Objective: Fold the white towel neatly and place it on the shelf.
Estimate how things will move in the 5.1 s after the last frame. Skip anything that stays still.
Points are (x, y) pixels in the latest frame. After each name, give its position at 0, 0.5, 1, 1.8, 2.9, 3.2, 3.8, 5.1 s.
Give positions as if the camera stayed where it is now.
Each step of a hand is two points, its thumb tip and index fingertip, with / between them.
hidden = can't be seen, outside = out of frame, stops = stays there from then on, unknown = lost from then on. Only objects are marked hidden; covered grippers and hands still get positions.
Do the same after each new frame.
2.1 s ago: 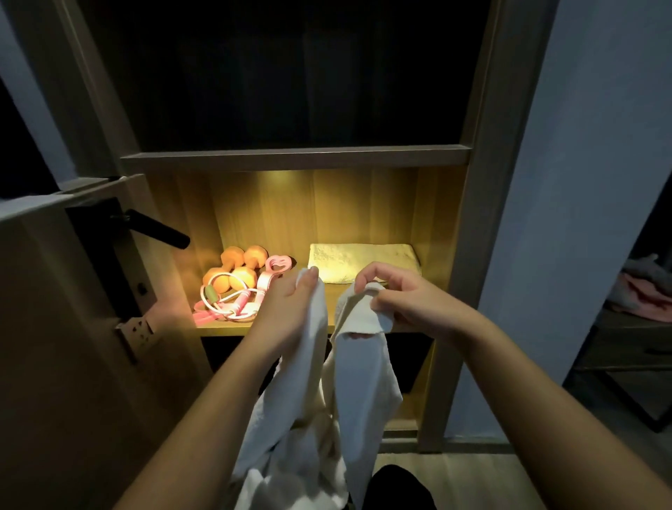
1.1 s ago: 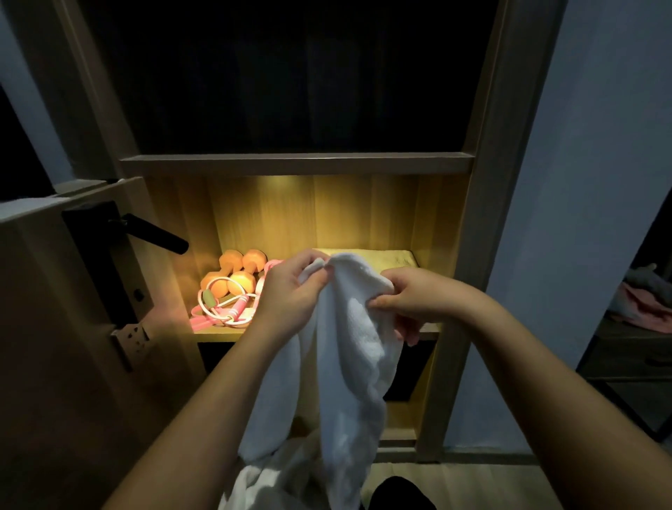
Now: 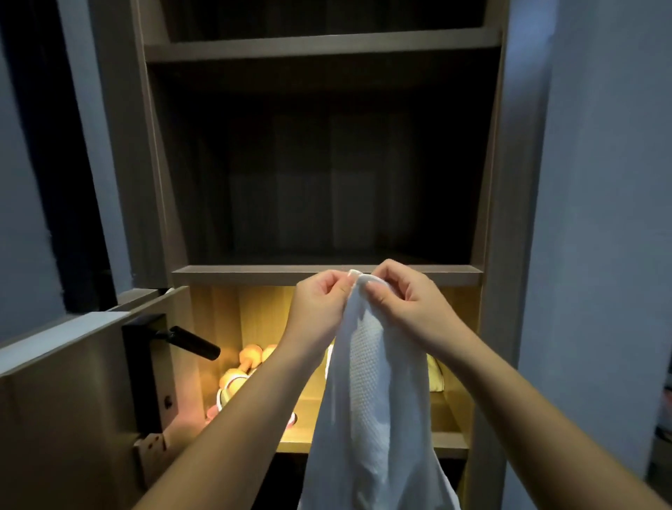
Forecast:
white towel: (375, 415) (379, 448) (401, 419) (419, 424) (396, 437) outside outside outside
left hand: (358, 272)/(367, 283) (370, 317)/(377, 319) (340, 393)/(334, 404) (402, 347)/(399, 341) (374, 289)/(369, 308) (396, 433)/(394, 444) outside outside
right hand: (361, 281)/(365, 290) (373, 315)/(371, 316) (437, 241)/(433, 251) (416, 241)/(412, 249) (494, 237)/(484, 258) (427, 433)/(422, 450) outside outside

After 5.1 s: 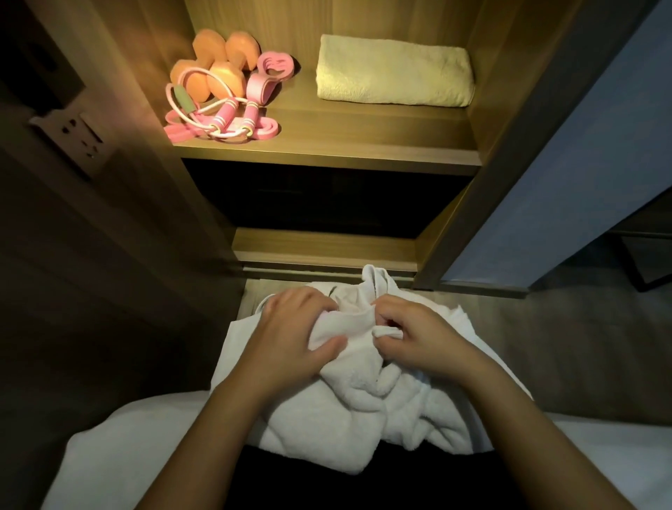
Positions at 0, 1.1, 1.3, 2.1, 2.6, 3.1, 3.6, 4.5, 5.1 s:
white towel: (357, 384) (355, 373) (366, 368) (358, 359) (358, 372) (352, 374) (352, 376) (349, 366) (352, 364)
left hand: (347, 336)/(341, 311) (334, 283)/(328, 293) (353, 305)/(357, 300) (305, 250)/(296, 265) (347, 295)/(355, 283) (327, 328)/(315, 315) (341, 307)/(337, 301) (268, 319)/(260, 317) (262, 277)/(259, 273)
right hand: (375, 337)/(386, 336) (393, 328)/(404, 332) (430, 304)/(437, 314) (452, 263)/(454, 268) (367, 309)/(358, 292) (379, 320)/(374, 314) (354, 314)/(343, 282) (365, 310)/(356, 300) (366, 315)/(356, 307)

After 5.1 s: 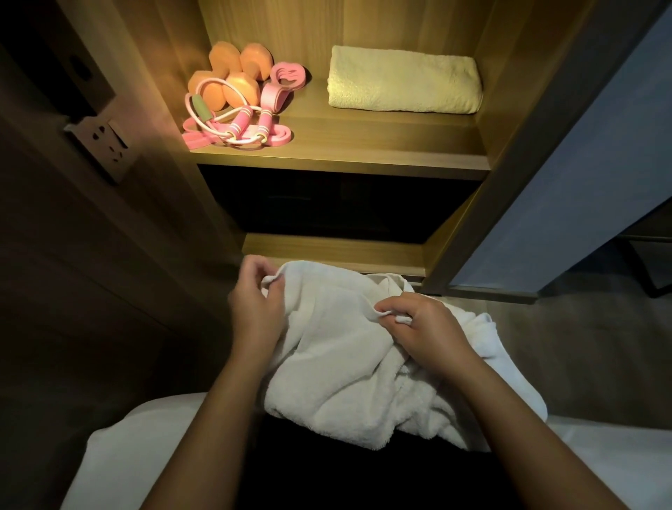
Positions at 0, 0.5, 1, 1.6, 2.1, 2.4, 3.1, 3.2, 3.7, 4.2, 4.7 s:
white towel: (368, 363) (375, 364) (376, 365) (391, 331) (395, 196) (395, 167) (374, 152) (375, 155) (406, 186) (427, 228) (422, 217)
left hand: (279, 277)/(277, 273) (316, 289)/(325, 292) (329, 301)/(326, 287) (274, 216)/(279, 222) outside outside outside outside outside outside (368, 209)/(361, 203)
right hand: (381, 314)/(370, 307) (384, 319)/(375, 309) (383, 315)/(376, 303) (516, 233)/(513, 242) outside outside outside outside outside (448, 20)/(433, 31) outside

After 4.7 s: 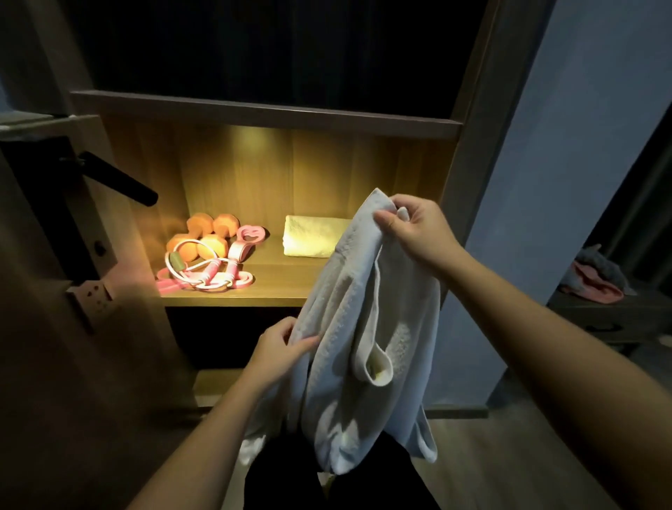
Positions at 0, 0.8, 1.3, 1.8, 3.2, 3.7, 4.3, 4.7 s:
white towel: (357, 342) (331, 350) (342, 361) (348, 374) (378, 369) (348, 358) (359, 374) (334, 342)
left hand: (318, 338)/(312, 334) (181, 385)/(186, 398) (173, 421)/(179, 404) (167, 401)/(179, 389) (363, 272)/(361, 283) (156, 254)/(146, 271) (398, 280)/(387, 284) (316, 212)/(313, 219)
right hand: (376, 208)/(370, 213) (426, 236)/(421, 239) (452, 255)/(447, 260) (471, 270)/(466, 275) (376, 259)/(369, 258) (528, 271)/(525, 296) (400, 205)/(385, 241) (372, 354)/(373, 352)

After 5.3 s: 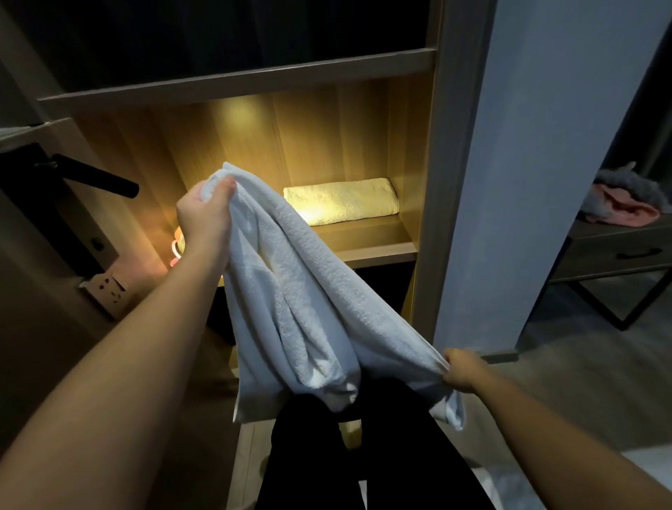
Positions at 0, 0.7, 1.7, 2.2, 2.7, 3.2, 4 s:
white towel: (310, 310) (301, 306) (263, 298) (295, 266) (299, 270) (324, 302) (332, 305)
left hand: (229, 176)/(230, 179) (223, 175)/(220, 175) (234, 157)/(234, 162) (213, 117)/(214, 120) (235, 131)/(236, 134) (315, 192)/(315, 202) (334, 201)/(326, 212)
right hand: (447, 377)/(444, 373) (477, 381)/(476, 381) (425, 358)/(421, 359) (421, 385)/(422, 374) (446, 370)/(446, 379) (330, 186)/(320, 190) (343, 196)/(345, 188)

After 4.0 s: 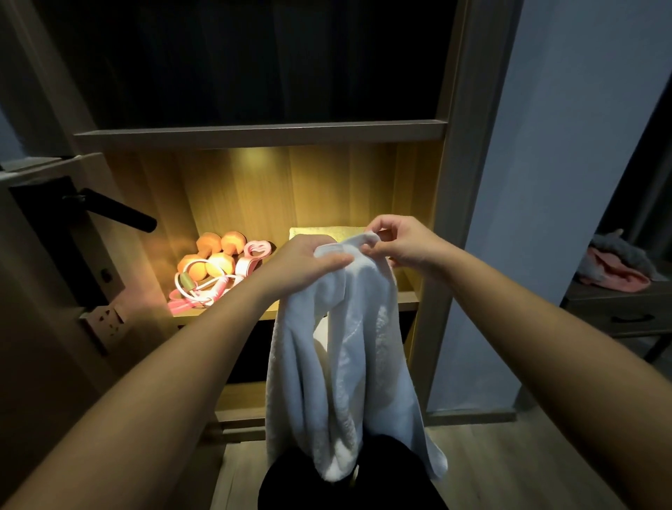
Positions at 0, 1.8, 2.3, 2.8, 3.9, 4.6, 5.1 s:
white towel: (341, 358) (332, 345) (352, 415) outside outside outside outside
right hand: (359, 249)/(361, 242) (665, 186)/(637, 199) unknown

